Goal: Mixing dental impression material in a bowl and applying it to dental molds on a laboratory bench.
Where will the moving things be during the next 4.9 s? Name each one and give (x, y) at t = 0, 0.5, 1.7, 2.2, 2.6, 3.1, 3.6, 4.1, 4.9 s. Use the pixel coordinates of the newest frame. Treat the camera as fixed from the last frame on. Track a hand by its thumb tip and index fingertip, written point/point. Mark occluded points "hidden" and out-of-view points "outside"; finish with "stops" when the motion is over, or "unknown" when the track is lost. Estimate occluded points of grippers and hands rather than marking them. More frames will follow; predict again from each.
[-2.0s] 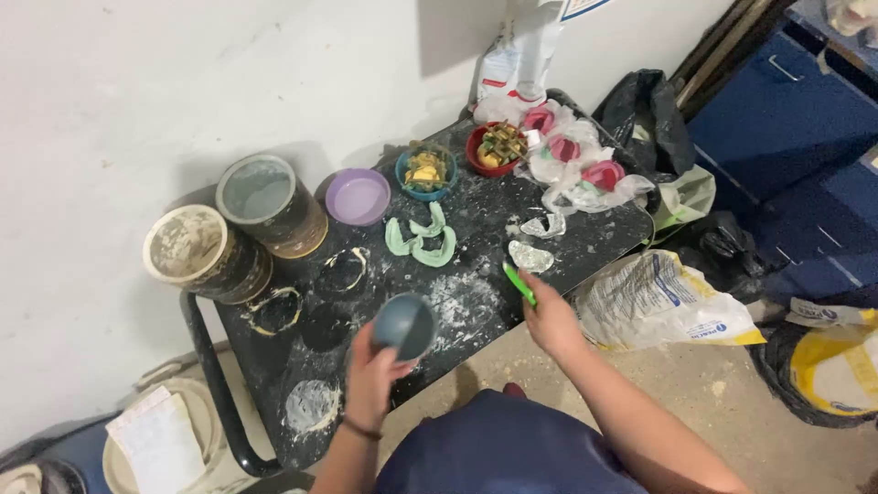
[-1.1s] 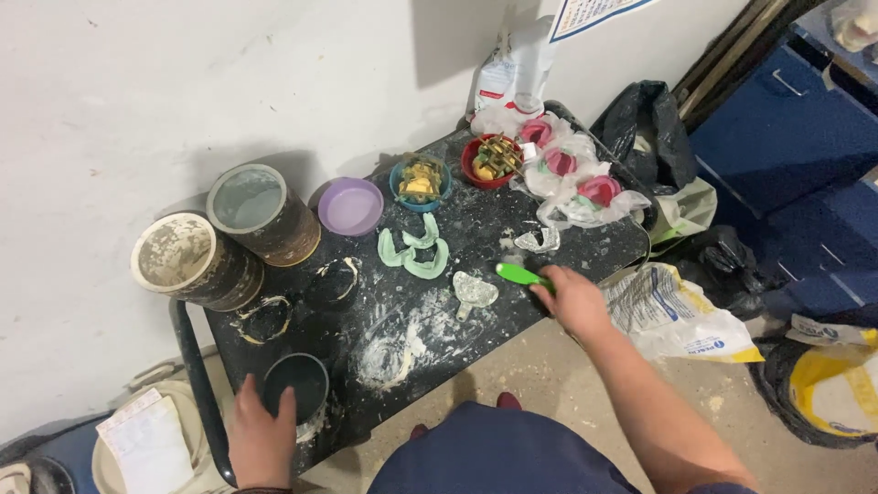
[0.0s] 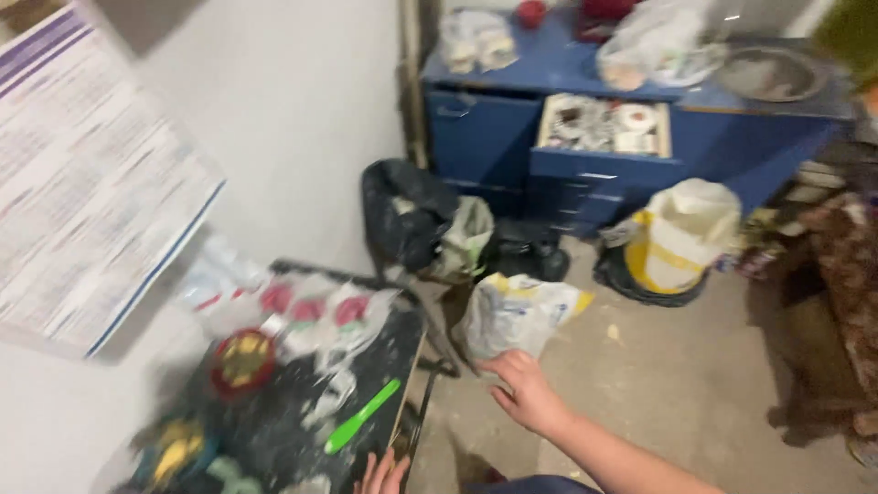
green spatula: (362, 416) (362, 416) (362, 416) (362, 416) (362, 416) (362, 416) (362, 416) (359, 385) (316, 395)
red mixing bowl: (531, 14) (531, 14) (531, 14) (525, 15) (494, 44) (443, 275) outside outside (303, 457)
left hand: (401, 471)/(410, 449) (523, 375)/(505, 362) unknown
right hand: (487, 384)/(479, 366) (598, 296)/(592, 279) (552, 79)/(548, 71) (518, 44)/(523, 28) (505, 61)/(506, 62) (475, 270)/(465, 275) (512, 470)/(490, 493) (383, 363)/(370, 360) (371, 396)/(362, 389)

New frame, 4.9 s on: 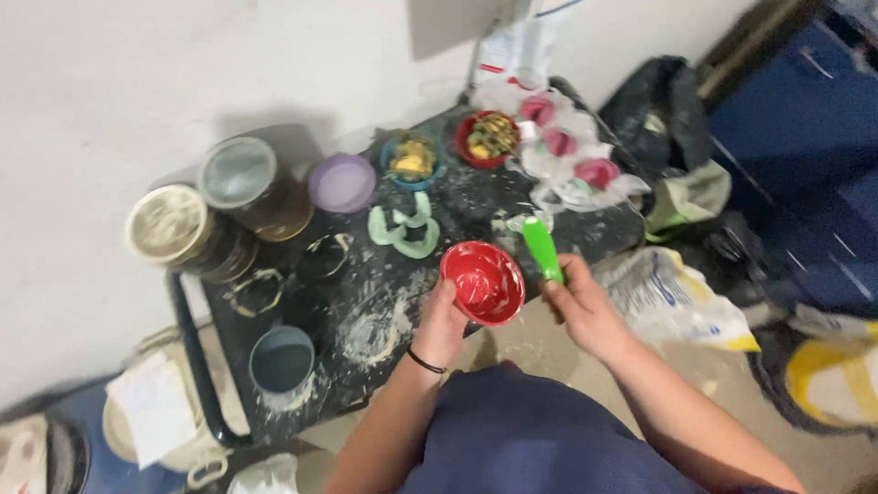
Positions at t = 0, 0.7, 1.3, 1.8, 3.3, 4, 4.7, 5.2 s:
green spatula: (543, 251) (744, 293) outside outside (726, 292) (700, 282) (695, 243) (675, 245)
red mixing bowl: (481, 283) (701, 264) outside outside (751, 263) (671, 292) (657, 265) (648, 282)
white and yellow printed sack: (672, 302) (672, 302) (672, 302) (672, 302) (688, 272) (659, 279) (655, 250) (652, 245)
left hand: (452, 277)/(467, 252) (666, 253)/(658, 227) (827, 252)/(825, 241) (828, 246)/(825, 234) (710, 303)/(695, 293) (637, 335)/(617, 325) (621, 311)/(603, 307) (615, 325)/(601, 315)
right hand: (551, 285)/(545, 272) (713, 344)/(701, 323) (867, 335)/(850, 313) outside/(861, 301) (706, 326)/(701, 330) (682, 317)/(678, 315) (674, 283)/(675, 268) (661, 285)/(647, 275)

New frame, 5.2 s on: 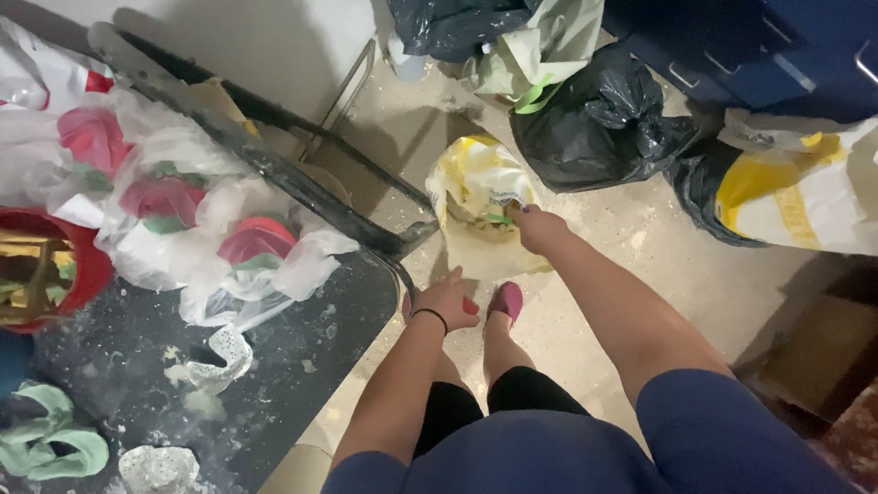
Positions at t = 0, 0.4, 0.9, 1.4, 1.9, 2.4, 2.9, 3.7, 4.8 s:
green spatula: (502, 218) (514, 205) (517, 208) (538, 228) (530, 270) (563, 255) (608, 172) (580, 235) (502, 360)
red mixing bowl: (469, 306) (489, 305) (484, 319) (490, 261) (520, 252) (560, 240) (567, 190) (573, 175) (414, 459)
white and yellow printed sack: (484, 206) (490, 204) (492, 214) (509, 195) (588, 191) (588, 191) (588, 165) (594, 175) (559, 192)
left hand: (475, 319)/(465, 292) (499, 323)/(481, 290) (496, 333)/(479, 325) (488, 228)/(481, 243) (533, 224)/(513, 226) (559, 212)/(552, 210) (556, 164)/(537, 171) (577, 196)/(558, 156) (365, 405)/(402, 368)
right hand: (524, 230)/(510, 213) (542, 224)/(532, 189) (539, 229)/(529, 202) (542, 249)/(544, 230) (545, 278)/(547, 281) (571, 274)/(578, 268) (604, 196)/(608, 168) (570, 240)/(571, 229) (500, 375)/(504, 376)

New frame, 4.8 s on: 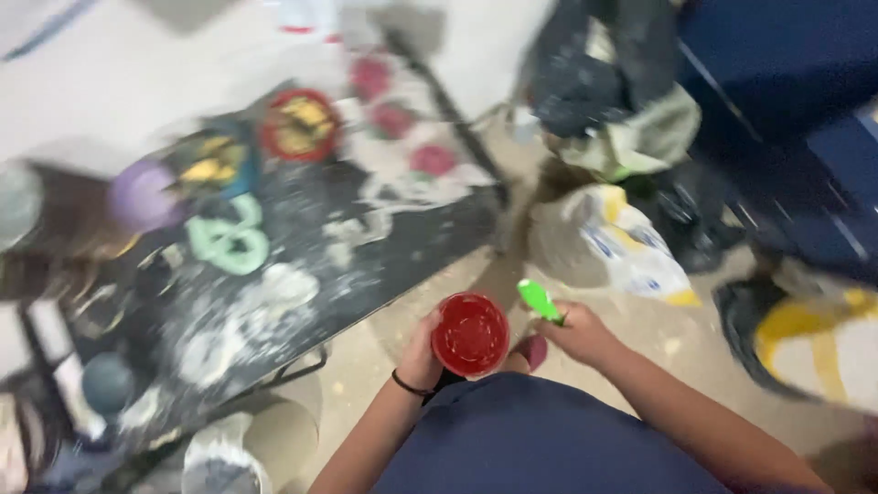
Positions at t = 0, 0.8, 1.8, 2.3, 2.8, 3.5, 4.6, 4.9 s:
green spatula: (542, 303) (271, 287) (366, 257) (366, 257) (366, 257) (366, 257) (366, 257) hidden
red mixing bowl: (469, 335) (242, 368) (287, 315) stops
white and red powder pouch: hidden hidden (273, 46) (320, 37) outside outside (111, 414) (221, 357)
full-palate metal impression tray: (287, 287) (271, 249) (286, 223) stops
left hand: (441, 294)/(469, 286) (230, 379)/(233, 349) (247, 91)/(210, 47) outside outside outside outside (107, 376)/(92, 369)
right hand: (536, 321)/(538, 324) (292, 301)/(282, 291) (440, 268)/(454, 273) (484, 265)/(493, 273) (416, 269)/(429, 274) outside (150, 358)/(158, 360) (281, 311)/(283, 318)

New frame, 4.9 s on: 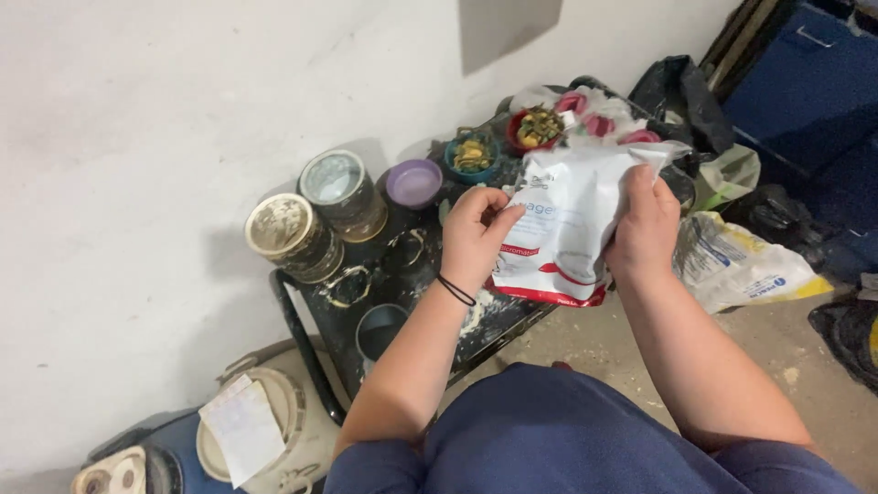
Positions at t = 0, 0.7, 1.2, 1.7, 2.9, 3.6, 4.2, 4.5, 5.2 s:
white and red powder pouch: (569, 224) (633, 189) (658, 197) (673, 204) (650, 197) (583, 213) (583, 209) stops
left hand: (519, 208)/(504, 206) (599, 168)/(579, 150) (628, 194)/(608, 176) (612, 210)/(593, 189) (571, 187)/(553, 198) (528, 245)/(518, 247) (527, 242)/(515, 243) (526, 239)/(512, 240) (531, 229)/(516, 235)
right hand: (648, 169)/(631, 187) (698, 132)/(684, 156) (721, 138)/(705, 163) (743, 147)/(733, 173) (660, 239)/(662, 216) (631, 224)/(642, 197) (629, 215)/(641, 193) (628, 215)/(640, 194) (641, 222)/(648, 190)

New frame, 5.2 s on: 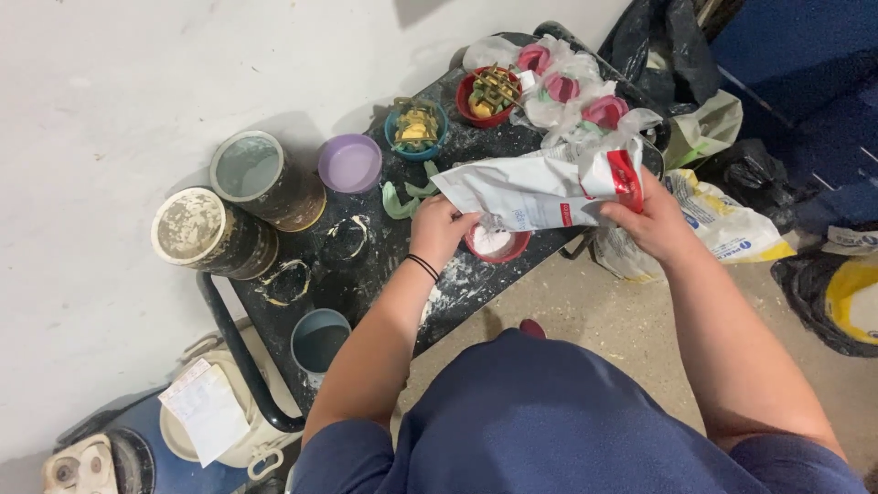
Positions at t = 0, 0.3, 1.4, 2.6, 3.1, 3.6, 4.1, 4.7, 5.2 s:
red mixing bowl: (497, 240) (497, 240) (497, 240) (497, 240) (497, 240) (497, 240) (497, 240) (489, 243) (396, 294)
white and red powder pouch: (543, 188) (541, 186) (545, 187) (584, 203) (675, 109) outside (491, 40) (479, 28) (479, 28)
left hand: (480, 215)/(465, 220) (478, 214)/(465, 216) (480, 211)/(464, 213) (515, 186)/(503, 180) (643, 49)/(645, 43) outside outside (444, 248)/(431, 230) (375, 312)/(378, 298)
right hand: (599, 209)/(610, 171) (595, 210)/(603, 174) (601, 207)/(610, 174) (592, 259)/(600, 233) (614, 269)/(607, 248) (681, 274)/(673, 272) (601, 243)/(594, 241) (519, 233)/(509, 238) (387, 198)/(393, 168)

